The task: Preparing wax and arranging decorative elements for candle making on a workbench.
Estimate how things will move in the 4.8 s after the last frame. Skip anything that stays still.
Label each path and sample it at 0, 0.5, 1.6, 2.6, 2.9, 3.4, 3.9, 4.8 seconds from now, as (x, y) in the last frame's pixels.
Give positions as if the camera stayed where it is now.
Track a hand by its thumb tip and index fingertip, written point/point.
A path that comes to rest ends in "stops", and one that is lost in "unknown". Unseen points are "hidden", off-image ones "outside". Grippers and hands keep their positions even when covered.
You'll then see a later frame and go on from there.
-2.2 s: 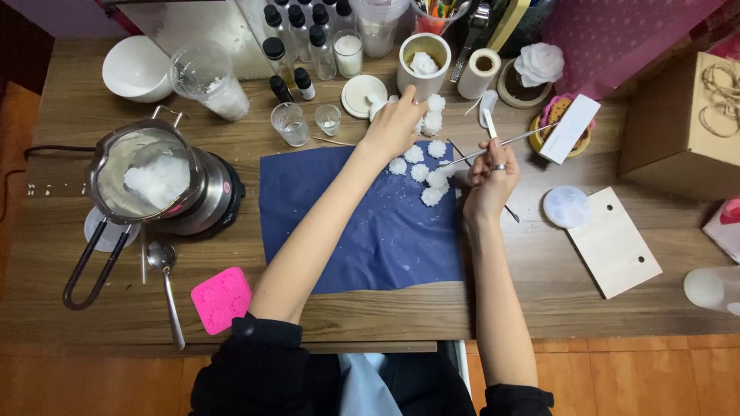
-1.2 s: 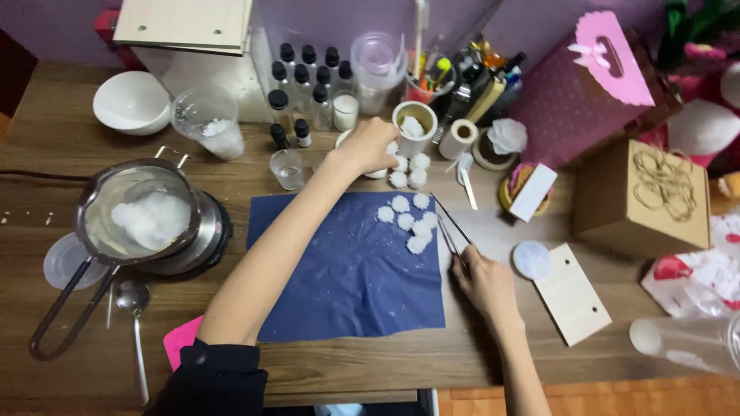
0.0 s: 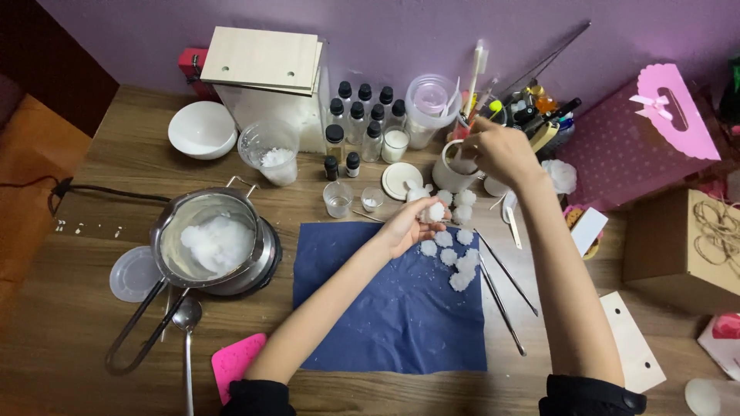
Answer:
large white wax flower: (465, 159) (610, 168) (519, 173) stops
small stack of wax flowers: (434, 213) (457, 207) (460, 154) hidden hidden hidden hidden hidden
bunch of stacked wax flowers: (459, 207) (459, 207) (459, 207) (459, 207) (450, 206) (458, 210) (464, 216) (480, 180)
left hand: (438, 198)/(446, 204) (463, 191)/(465, 199) (466, 166)/(467, 155) (466, 149)/(469, 145) (431, 211)/(438, 189) (439, 221)/(446, 198) (444, 225)/(453, 204) (471, 193)/(471, 175)
right hand: (472, 156)/(465, 156) (611, 169)/(598, 162) (525, 160)/(529, 160) (473, 228)/(478, 192) (444, 226)/(469, 200) (455, 230)/(465, 199) (463, 231)/(466, 204) (477, 204)/(475, 172)

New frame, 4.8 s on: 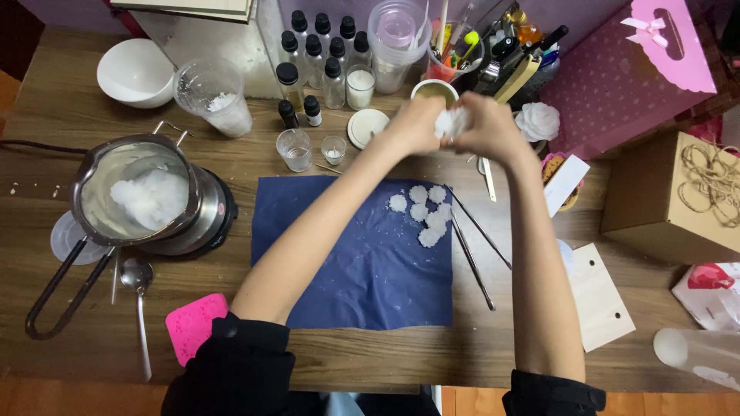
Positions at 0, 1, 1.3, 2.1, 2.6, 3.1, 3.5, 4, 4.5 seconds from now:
white ceramic jar: (432, 99) (432, 99) (432, 99) (432, 112) (438, 108) (430, 109) (431, 110) (428, 118) (428, 118)
bunch of stacked wax flowers: (451, 122) (438, 102) (439, 99) hidden hidden hidden hidden hidden hidden
small white wax piece: hidden hidden hidden hidden hidden hidden (393, 121) (433, 103) hidden
left hand: (442, 139)/(442, 119) (426, 93)/(426, 82) (428, 98)/(425, 81) (425, 62)/(430, 74) (420, 66)/(429, 64) (391, 167)/(391, 141) (400, 132)/(398, 114) (444, 95)/(442, 84) (409, 211)/(414, 200)
right hand: (448, 150)/(447, 115) (452, 108)/(447, 86) (446, 115)/(444, 81) (415, 136)/(445, 87) (414, 127)/(447, 91) (416, 125)/(449, 100) (418, 129)/(450, 92) (434, 106)/(438, 92) (450, 132)/(446, 114)

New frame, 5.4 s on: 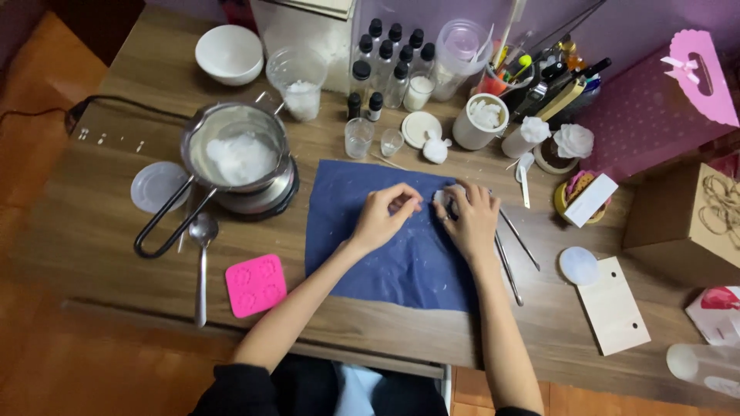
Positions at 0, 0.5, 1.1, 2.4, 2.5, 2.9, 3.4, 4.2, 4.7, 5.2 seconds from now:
pink silicone mold: (256, 285) (256, 285) (256, 285) (256, 285) (256, 285) (256, 285) (255, 285) (254, 275) stops
small white wax flower: (441, 200) (426, 223) (424, 215) (419, 282) (447, 248) (470, 205) (464, 205) (472, 192) hidden hidden
left hand: (415, 200)/(420, 202) (416, 214)/(429, 206) (417, 209)/(425, 211) (355, 287)/(374, 281) (338, 297)/(344, 297) (286, 287)/(289, 286) (291, 309)/(254, 256) (283, 291)/(235, 249) (292, 284)/(284, 272) (290, 282)/(285, 271)
right hand: (436, 204)/(446, 193) (424, 229)/(435, 209) (424, 219)/(436, 203) (421, 283)/(430, 284) (447, 248)/(464, 234) (465, 208)/(471, 191) (450, 219)/(467, 187) (465, 201)/(463, 175) (462, 207)/(456, 183) (469, 201)/(455, 186)

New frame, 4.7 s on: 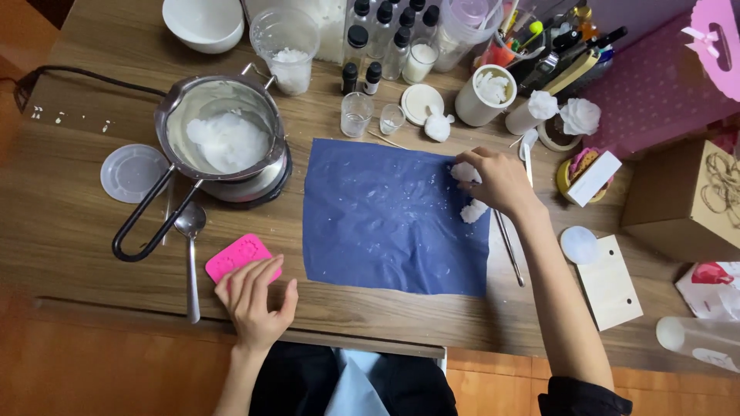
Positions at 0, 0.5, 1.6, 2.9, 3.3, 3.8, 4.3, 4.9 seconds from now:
stack of white wax flowers: (465, 172) (465, 172) (483, 175) (480, 143) stops
small white wax flower: hidden (481, 203) (481, 203) (481, 203) (480, 201) (481, 203) (513, 144) (508, 142)
right hand: (465, 188)/(459, 162) (472, 181)/(459, 165) (485, 187)/(476, 165) (494, 173)/(487, 150) (494, 203)/(475, 195) (490, 217)/(474, 195) (513, 158)/(515, 135) (508, 159)/(511, 136)

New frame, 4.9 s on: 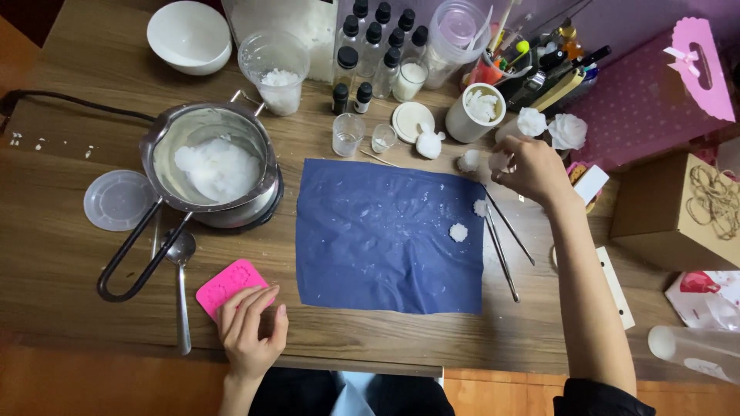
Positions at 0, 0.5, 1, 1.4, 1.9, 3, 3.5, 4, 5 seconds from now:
stack of white wax flowers: (469, 161) (469, 161) (468, 163) (461, 165) (448, 186) (440, 179) stops
small white wax flower: (498, 163) (467, 196) (453, 195) stops
small white wax flower: (458, 232) (458, 232) (458, 232) (458, 232) (458, 232) (458, 232) (462, 221) (480, 205) (485, 196)
right hand: (498, 176)/(500, 153) (467, 206)/(468, 182) (462, 168)/(471, 147) (460, 175)/(460, 166) (447, 194)/(444, 180) (443, 190)/(447, 170) (463, 232)/(467, 215) (474, 211)/(483, 188) (485, 206)/(488, 197)

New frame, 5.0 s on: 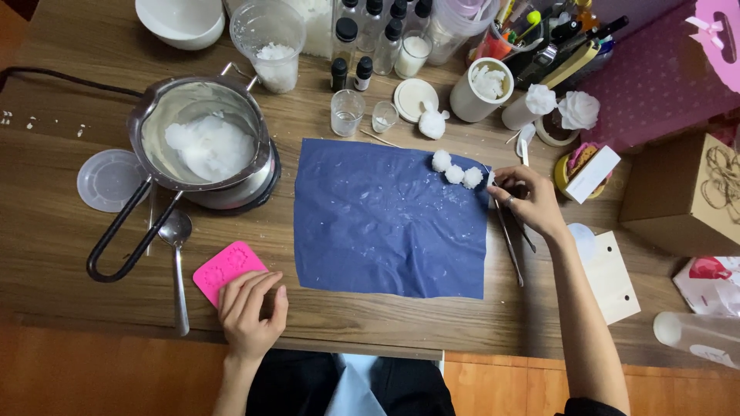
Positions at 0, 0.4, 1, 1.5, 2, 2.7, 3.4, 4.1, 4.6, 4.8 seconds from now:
long metal sculpting tool: (508, 239) (508, 239) (506, 248) (517, 225) (455, 239) (450, 257) (464, 270) (235, 77) (170, 102) (160, 111)
small white wax flower: (490, 179) (474, 174) stops
left hand: (280, 283)/(280, 276) (279, 285)/(280, 277) (180, 232)/(97, 190) (164, 252)/(84, 211) (252, 210)/(169, 197) (258, 207)/(130, 195) (263, 240)/(174, 206) (94, 217)/(88, 212) (208, 313)/(183, 281) (195, 306)/(172, 276)
right hand: (490, 189)/(493, 180) (479, 188)/(485, 164) (500, 235)/(513, 239) (516, 236)/(526, 235) (462, 241)/(463, 242) (461, 257)/(459, 254) (470, 267)/(463, 265) (271, 79)/(274, 82) (213, 112)/(220, 122) (206, 115)/(214, 125)

